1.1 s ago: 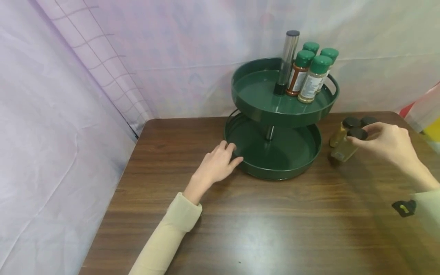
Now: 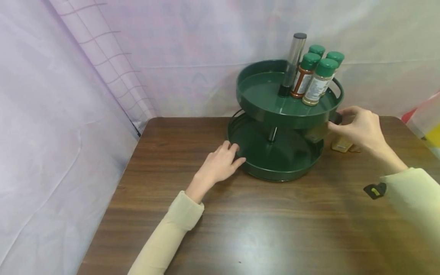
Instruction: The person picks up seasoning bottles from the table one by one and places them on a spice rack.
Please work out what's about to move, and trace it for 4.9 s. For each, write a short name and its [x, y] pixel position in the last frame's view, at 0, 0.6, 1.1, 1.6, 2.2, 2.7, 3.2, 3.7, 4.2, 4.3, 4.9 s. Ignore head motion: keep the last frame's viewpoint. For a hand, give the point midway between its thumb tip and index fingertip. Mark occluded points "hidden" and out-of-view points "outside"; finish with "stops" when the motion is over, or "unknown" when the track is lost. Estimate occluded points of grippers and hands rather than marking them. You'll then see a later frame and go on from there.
black-capped jar of olive-green spice: [320, 131] [304, 133] [302, 134] stops
black-capped jar of orange-brown spice: [355, 148] [355, 148] [355, 148] [355, 148] [355, 148] [355, 148] [355, 148] [355, 148] [359, 136] [360, 136] [363, 136]
right hand: [330, 120] [313, 116] unknown

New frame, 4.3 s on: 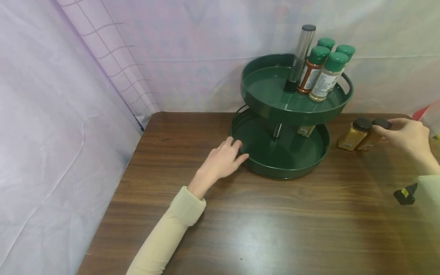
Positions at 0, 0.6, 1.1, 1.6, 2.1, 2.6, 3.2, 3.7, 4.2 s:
black-capped jar of orange-brown spice: [373, 135] [378, 137] [395, 130] [379, 126] [361, 122] [325, 129] [309, 134] [302, 135] [298, 135]
right hand: [382, 126] [390, 129] [407, 116] unknown

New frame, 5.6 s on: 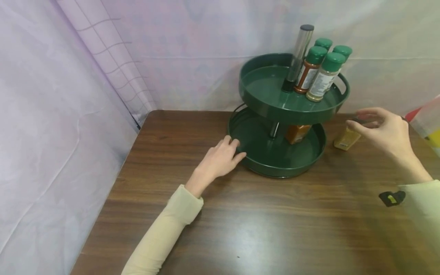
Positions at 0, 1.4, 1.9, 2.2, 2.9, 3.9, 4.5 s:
black-capped jar of yellow spice: [349, 135] [347, 134] [355, 132] [362, 125] [335, 122] [314, 136] [313, 136]
right hand: [350, 119] [354, 127] [367, 124] [375, 120] [351, 117] [324, 130] [320, 129]

